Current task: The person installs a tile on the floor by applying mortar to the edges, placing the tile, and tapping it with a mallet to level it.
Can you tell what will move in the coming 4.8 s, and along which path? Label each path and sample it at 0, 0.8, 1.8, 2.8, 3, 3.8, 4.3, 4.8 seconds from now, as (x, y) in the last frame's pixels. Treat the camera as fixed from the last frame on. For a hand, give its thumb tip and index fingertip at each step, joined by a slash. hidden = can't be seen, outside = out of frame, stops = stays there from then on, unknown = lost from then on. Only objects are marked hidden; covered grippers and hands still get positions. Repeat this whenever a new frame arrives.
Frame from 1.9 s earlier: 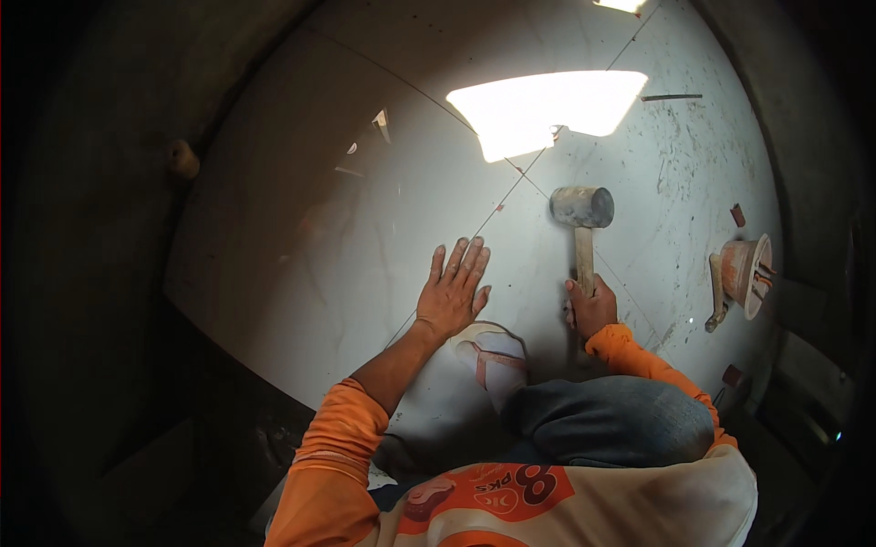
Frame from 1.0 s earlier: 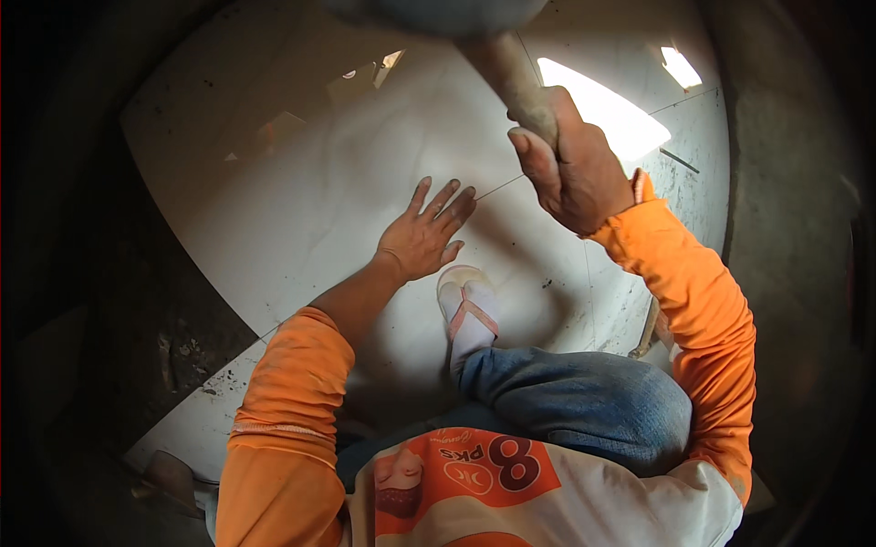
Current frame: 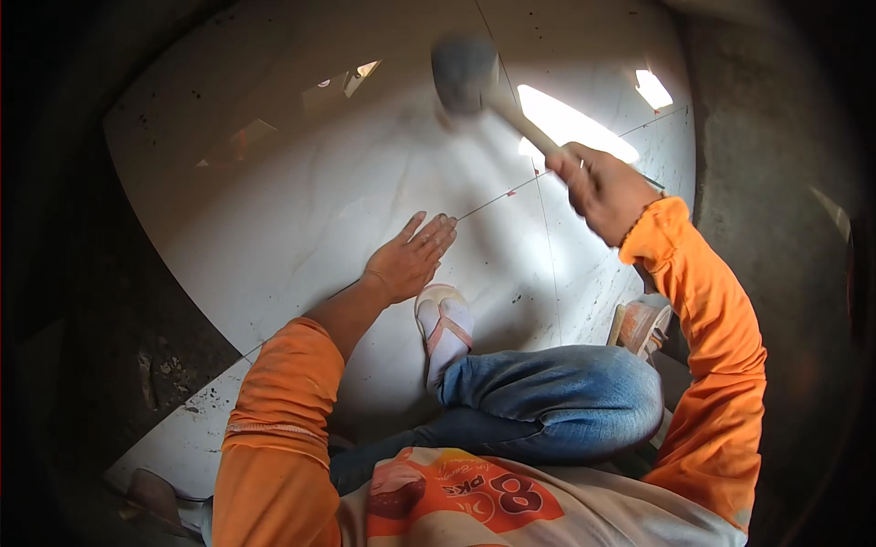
rubber mallet with wooden handle: (493, 101) (535, 281) (500, 278) (501, 277) (511, 254) (438, 246) (538, 268) (532, 264)
left hand: (439, 264)/(454, 232) (465, 234)/(481, 195) (520, 212)/(526, 182) (498, 143)/(517, 119) (493, 121)/(513, 96) (493, 123)/(513, 100) (503, 188)/(518, 162) (519, 231)/(519, 191)
right hand: (562, 152)/(575, 169) (524, 310)/(522, 318) (492, 308)/(505, 307) (497, 307)/(506, 302) (508, 293)/(511, 294) (467, 289)/(476, 287) (529, 294)/(516, 297) (524, 290)/(513, 299)

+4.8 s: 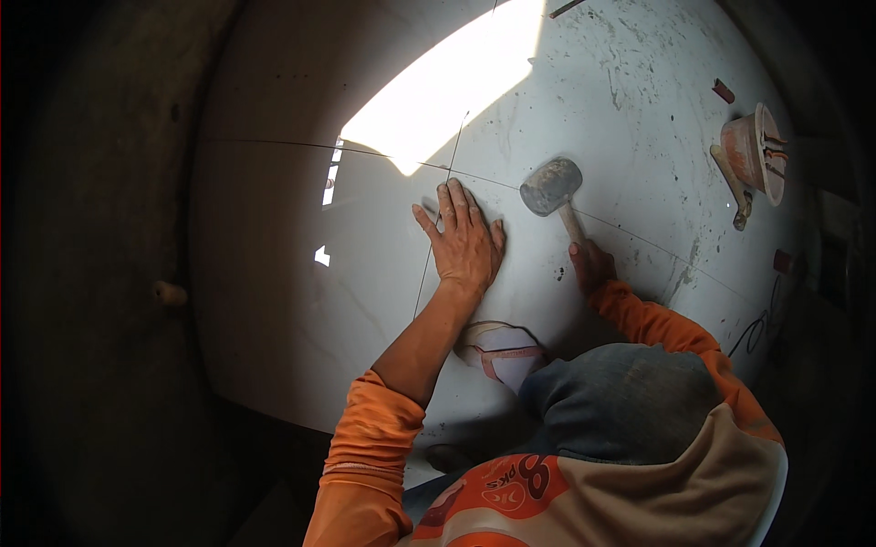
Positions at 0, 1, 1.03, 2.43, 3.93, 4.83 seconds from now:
rubber mallet with wooden handle: (564, 208) (565, 209) (565, 209) (510, 223) (309, 493) (301, 495)
left hand: (493, 223)/(458, 189) (504, 250)/(474, 211) (503, 261)/(473, 221) (428, 457)/(420, 439) (370, 419)/(357, 410) (375, 421)/(360, 411)
right hand: (570, 247)/(579, 252) (570, 247)/(578, 254) (571, 247)/(580, 253) (543, 220)/(567, 226) (289, 459)/(283, 454) (283, 465)/(276, 460)

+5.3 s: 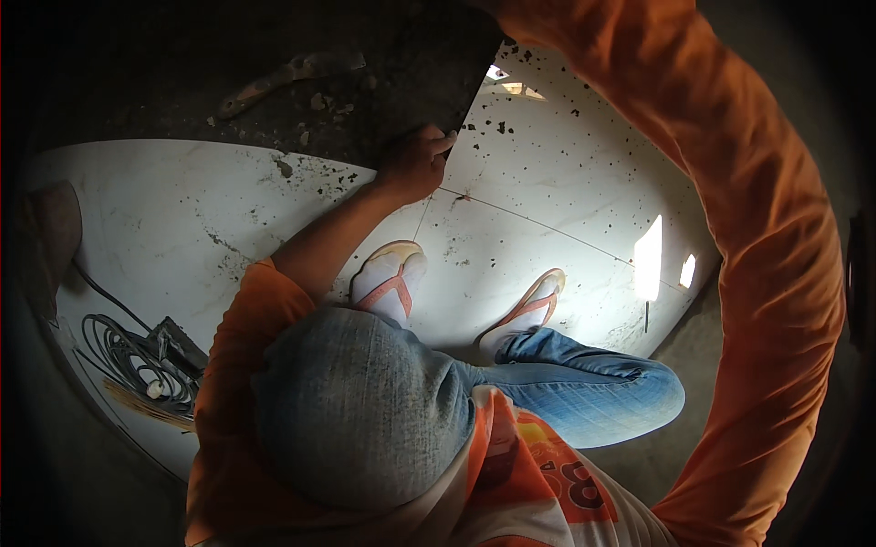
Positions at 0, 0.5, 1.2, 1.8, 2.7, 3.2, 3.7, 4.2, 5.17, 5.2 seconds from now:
rubber mallet with wooden handle: (444, 16) (454, 23) (437, 24) (667, 75) (565, 317) (577, 309) stops
left hand: (432, 156)/(454, 138) (419, 160)/(439, 143) (422, 170)/(448, 147) (424, 179)/(448, 147) (488, 93)/(494, 66) (605, 160)/(618, 134) (558, 130)/(567, 100) (574, 128)/(588, 102) (561, 224)/(573, 201) (554, 228)/(566, 203)
right hand: (517, 18)/outside (508, 34)/(490, 8) (525, 46)/(511, 21) (652, 127)/(667, 99) (569, 320)/(564, 331) (646, 223)/(651, 225) (611, 140)/(622, 117) (620, 187)/(636, 187) (603, 252)/(616, 250) (602, 252)/(615, 250)

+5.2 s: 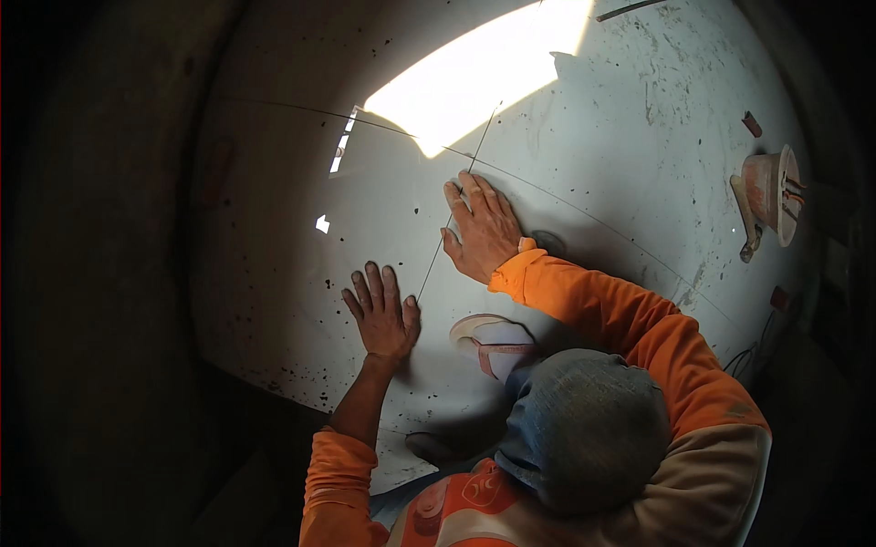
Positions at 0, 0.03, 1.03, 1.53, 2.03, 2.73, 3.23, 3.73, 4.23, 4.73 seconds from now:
rubber mallet with wooden handle: (549, 245) (549, 245) (549, 245) (549, 245) (549, 245) (549, 245) (549, 245) (565, 262) (492, 220) (296, 278)
left hand: (410, 299)/(385, 269) (414, 306)/(390, 276) (441, 381)/(405, 376) (432, 383)/(397, 380) (282, 325)/(255, 330) (264, 333)/(242, 343) (337, 258)/(301, 239) (282, 347)/(259, 361) (444, 368)/(447, 344) (308, 272)/(274, 261)
right hand: (450, 228)/(453, 183) (449, 229)/(454, 181) (488, 202)/(479, 160) (496, 189)/(489, 149) (322, 158)/(315, 112) (251, 133)/(238, 112) (547, 151)/(556, 123) (578, 296)/(586, 294) (501, 257)/(520, 257) (344, 304)/(357, 277)

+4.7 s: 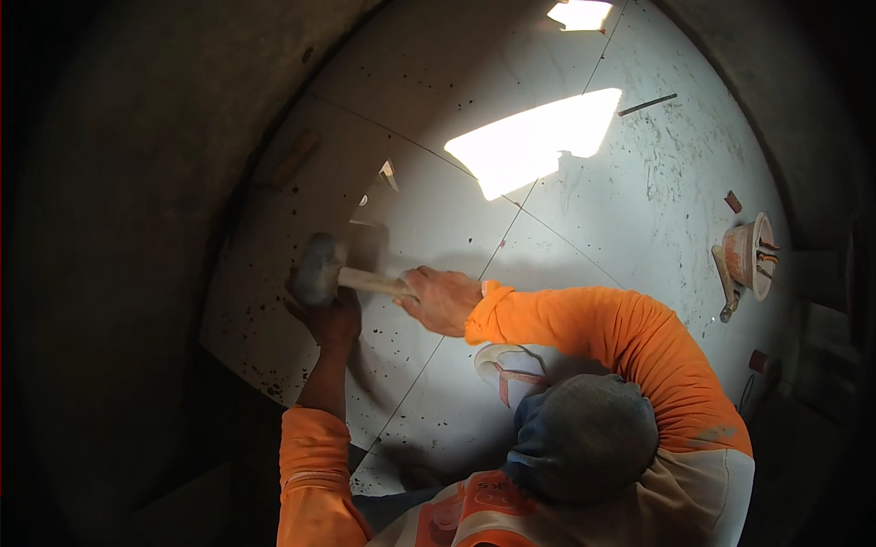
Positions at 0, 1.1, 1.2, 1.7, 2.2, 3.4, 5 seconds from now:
rubber mallet with wooden handle: (345, 278) (317, 253) (342, 358) (370, 212) (380, 309) (277, 412) (278, 296)
left hand: (343, 285)/(313, 265) (334, 292)/(301, 273) (337, 289)/(303, 269) (340, 293)/(307, 272) (347, 293)/(327, 266) (353, 334)/(322, 319) (377, 331)/(345, 309)
right hand: (398, 303)/(410, 285) (380, 288)/(411, 279) (398, 338)/(414, 303) (409, 272)/(441, 278) (439, 322)/(462, 298) (372, 379)/(372, 344) (400, 291)/(421, 282)

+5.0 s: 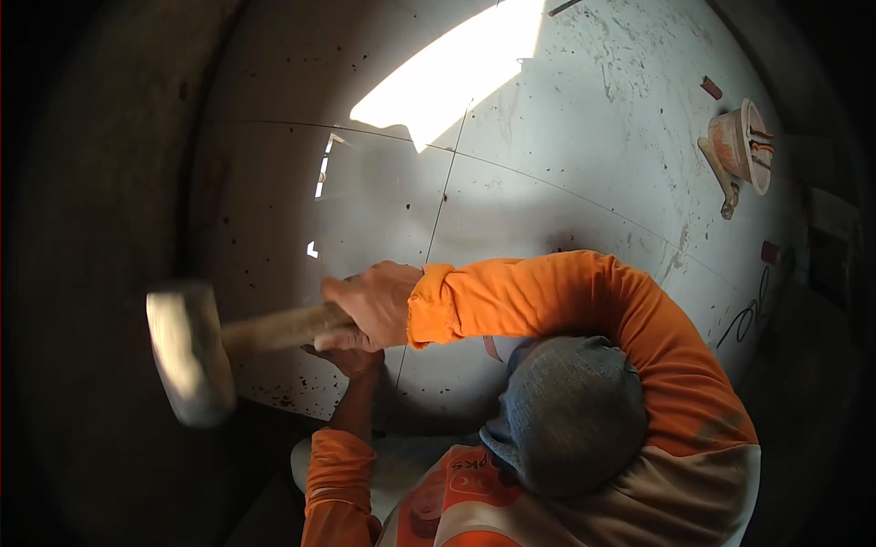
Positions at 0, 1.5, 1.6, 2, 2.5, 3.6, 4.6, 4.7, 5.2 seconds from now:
rubber mallet with wooden handle: (235, 339) (583, 134) (582, 132) stops
left hand: (358, 315)/(322, 305) (410, 273)/(381, 247) (418, 270)/(393, 240) (440, 312)/(424, 284) (442, 314)/(426, 287) (284, 367)/(274, 388) (450, 362)/(415, 356) (452, 369)/(417, 363) (426, 378)/(391, 376)
right hand: (346, 289)/(371, 268) (577, 169)/(598, 162) (574, 163)/(599, 145) (473, 197)/(459, 167) (474, 196)/(456, 167) (259, 139)/(249, 114) (432, 342)/(399, 321) (463, 360)/(424, 344) (387, 319)/(354, 295)

